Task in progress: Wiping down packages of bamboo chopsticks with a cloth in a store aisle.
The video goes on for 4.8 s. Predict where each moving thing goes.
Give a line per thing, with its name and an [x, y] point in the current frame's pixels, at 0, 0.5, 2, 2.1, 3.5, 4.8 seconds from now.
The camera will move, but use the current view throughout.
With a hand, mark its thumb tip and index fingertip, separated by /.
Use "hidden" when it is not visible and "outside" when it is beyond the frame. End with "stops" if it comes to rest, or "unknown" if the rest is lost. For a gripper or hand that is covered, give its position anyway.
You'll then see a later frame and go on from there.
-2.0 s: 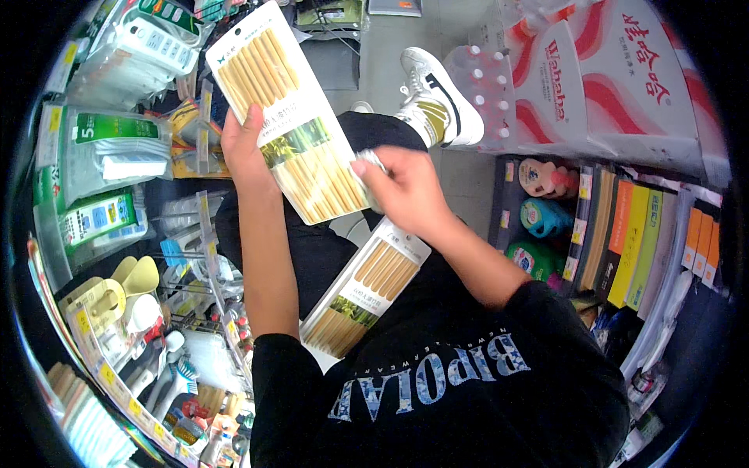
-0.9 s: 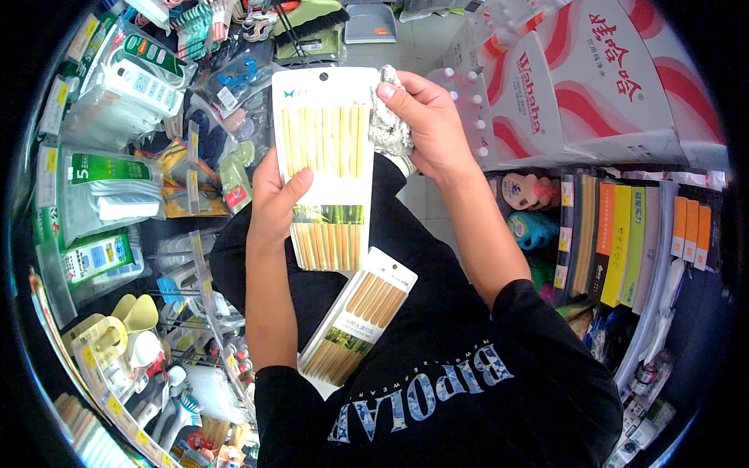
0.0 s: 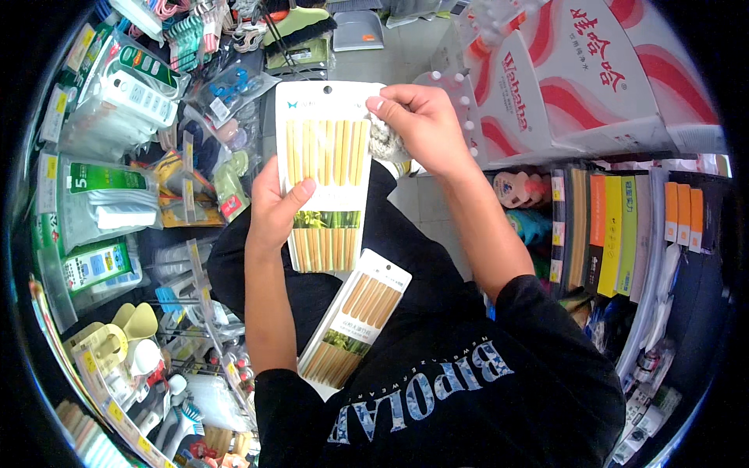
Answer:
pack of bamboo chopsticks: [326, 183] [285, 177] [312, 190] [313, 189] [274, 179] [277, 186]
crumpled gray-white cloth: [385, 138] [349, 223] [367, 143] [373, 137] [402, 164] [391, 198]
left hand: [313, 174]/[312, 146] [253, 166]/[253, 141] [294, 175]/[296, 148] [295, 175]/[297, 148] [248, 173]/[243, 144] [240, 174]/[242, 152]
right hand: [370, 101]/[364, 103] [332, 198]/[332, 203] [359, 96]/[350, 100] [364, 93]/[353, 96] [407, 157]/[403, 160] [386, 181]/[387, 173]

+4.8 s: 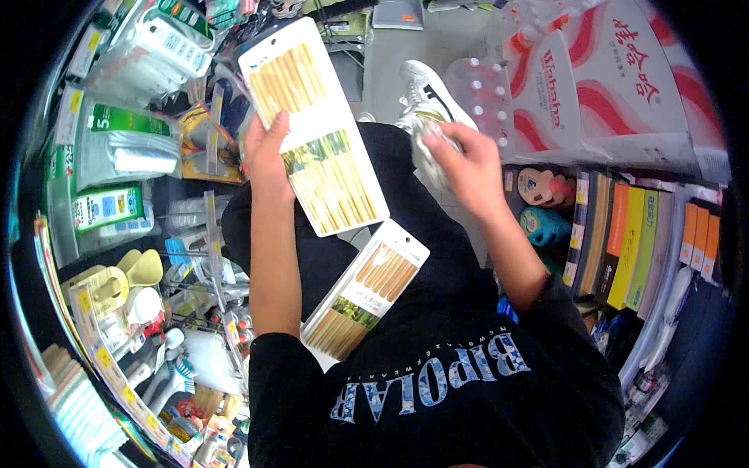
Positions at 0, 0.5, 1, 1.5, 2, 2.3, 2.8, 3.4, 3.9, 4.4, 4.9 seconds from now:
pack of bamboo chopsticks: [314, 130] [316, 125] [269, 125] [254, 131] [249, 126] [226, 121] [244, 126] [250, 112] [289, 87] [429, 237] [371, 247]
crumpled gray-white cloth: [429, 154] [365, 120] [390, 164] [326, 210] [374, 144] [322, 243] [361, 177] [381, 153] [406, 170] [519, 167] [559, 199]
left hand: [279, 111]/[282, 93] [286, 105]/[289, 92] [227, 114]/[241, 94] [209, 125]/[212, 105] [195, 130]/[191, 113] [174, 137]/[183, 111] [180, 138]/[178, 120] [186, 121]/[180, 107] [213, 105]/[212, 80] [243, 247]/[336, 187] [366, 271]/[340, 219]
right hand: [427, 136]/[428, 131] [359, 120]/[363, 129] [400, 143]/[384, 149] [334, 186]/[328, 201] [382, 113]/[358, 125] [334, 218]/[328, 224] [364, 144]/[349, 161] [388, 116]/[368, 134] [398, 140]/[386, 132] [501, 156]/[474, 148] [567, 196]/[548, 128]

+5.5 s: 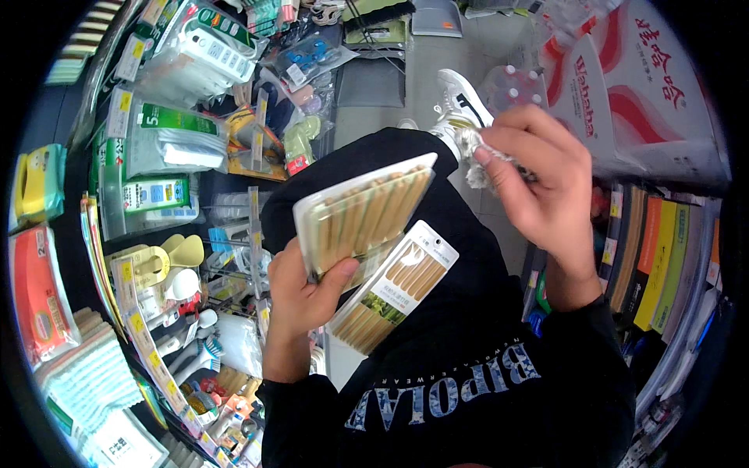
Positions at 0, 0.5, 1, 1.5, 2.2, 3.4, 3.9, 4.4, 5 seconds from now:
pack of bamboo chopsticks: [358, 234] [378, 220] [316, 203] [378, 212] [322, 191] [323, 186] [383, 208] [321, 181] [396, 200]
crumpled gray-white cloth: [477, 157] [430, 157] [417, 140] [406, 127] [463, 204] [414, 247] [429, 158] [414, 245] [418, 128]
left hand: [355, 256]/[335, 221] [365, 237]/[342, 187] [284, 186]/[279, 162] [351, 197]/[348, 164] [290, 177]/[286, 157] [281, 173]/[277, 148] [354, 185]/[349, 161] [284, 169]/[287, 146] [372, 179]/[367, 154]
right hand: [486, 159]/[481, 142] [426, 124]/[409, 125] [403, 241]/[406, 247] [415, 94]/[402, 107] [463, 188]/[458, 196] [417, 248]/[417, 255] [439, 137]/[417, 146] [414, 247]/[425, 255] [423, 122]/[410, 137]

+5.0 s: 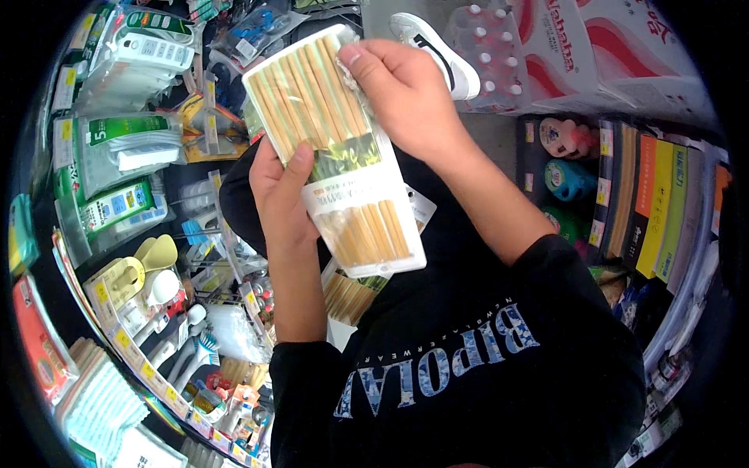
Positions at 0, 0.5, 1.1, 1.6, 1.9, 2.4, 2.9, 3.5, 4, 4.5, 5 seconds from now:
pack of bamboo chopsticks: [338, 160] [240, 153] [238, 161] [219, 165] [187, 165] [167, 183] [190, 173] [201, 159] [207, 163] [208, 169] [185, 183]
crumpled gray-white cloth: [350, 68] [404, 203] [385, 206] [368, 173] [329, 177] [327, 243] [336, 218] [363, 168] [324, 271] [315, 162] [351, 219]
left hand: [302, 140]/[297, 111] [186, 143]/[192, 123] [157, 202]/[194, 117] [164, 195]/[206, 110] [162, 198]/[200, 109] [209, 212]/[185, 130] [261, 216]/[205, 120] [162, 199]/[188, 111] [171, 194]/[203, 114] [170, 197]/[207, 114] [151, 227]/[175, 128]
right hand: [352, 58]/[343, 81] [423, 191]/[432, 204] [371, 176]/[359, 192] [383, 154]/[352, 145] [348, 158]/[316, 151] [340, 238]/[311, 184] [350, 231]/[299, 157] [381, 195]/[347, 140] [377, 281]/[334, 266] [348, 228]/[304, 188] [365, 192]/[332, 184]

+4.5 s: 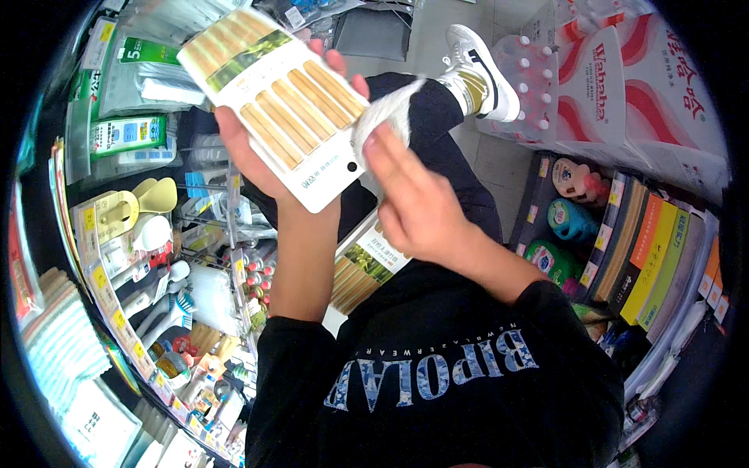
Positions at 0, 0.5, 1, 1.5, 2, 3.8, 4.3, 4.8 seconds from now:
pack of bamboo chopsticks: [273, 91] [246, 94] [242, 97] [254, 84] [271, 77] [386, 233] [383, 254] [379, 251]
pack of bamboo chopsticks: [372, 256] [372, 256] [372, 256] [372, 256] [372, 256] [372, 256] [372, 226] [366, 226]
crumpled gray-white cloth: [386, 122] [409, 187] [404, 199] [388, 232] [428, 165] [502, 229] [467, 233] [461, 234]
left hand: [221, 106]/[288, 38] [186, 130]/[257, 35] [183, 156]/[264, 30] [213, 138]/[275, 29] [221, 103]/[286, 22] [296, 334]/[303, 264] [333, 308]/[330, 303] [332, 301]/[314, 288]
right hand: [397, 198]/[370, 143] [433, 163]/[396, 148] [412, 144]/[379, 138] [373, 194]/[360, 194] [434, 120]/[401, 122] [486, 196]/[478, 199] [453, 205]/[450, 192] [446, 207]/[444, 195]

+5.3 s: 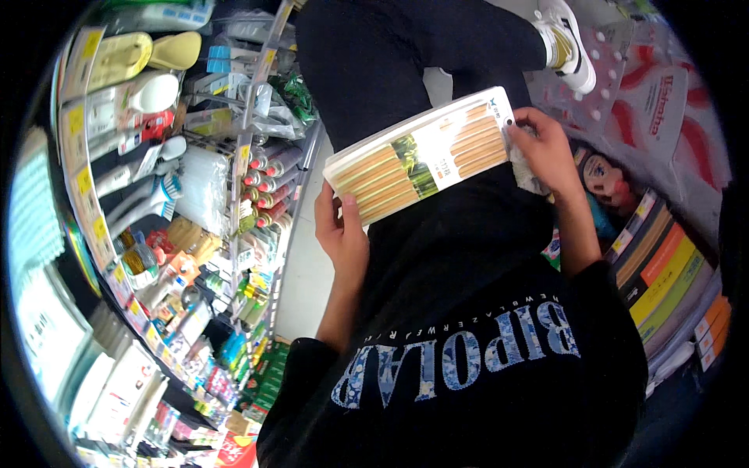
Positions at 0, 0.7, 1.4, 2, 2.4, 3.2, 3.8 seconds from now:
pack of bamboo chopsticks: [421, 159] [407, 180] [408, 176] [414, 172] [461, 143] [457, 150] [493, 131]
pack of bamboo chopsticks: [410, 122] [373, 155] [378, 146] [393, 136] hidden hidden hidden
crumpled gray-white cloth: [527, 173] [515, 190] [514, 186] [521, 184] [563, 173] [545, 165] [618, 164]
left hand: [347, 193]/[330, 172] [332, 208]/[315, 183] [332, 204]/[316, 179] [338, 197]/[321, 173] [366, 173]/[352, 157] unknown
right hand: [512, 126]/[510, 118] [501, 150]/[497, 142] [504, 148]/[497, 125] [508, 146]/[500, 125] [545, 137]/[533, 115] [553, 129]/[540, 110] [625, 125]/[611, 100]

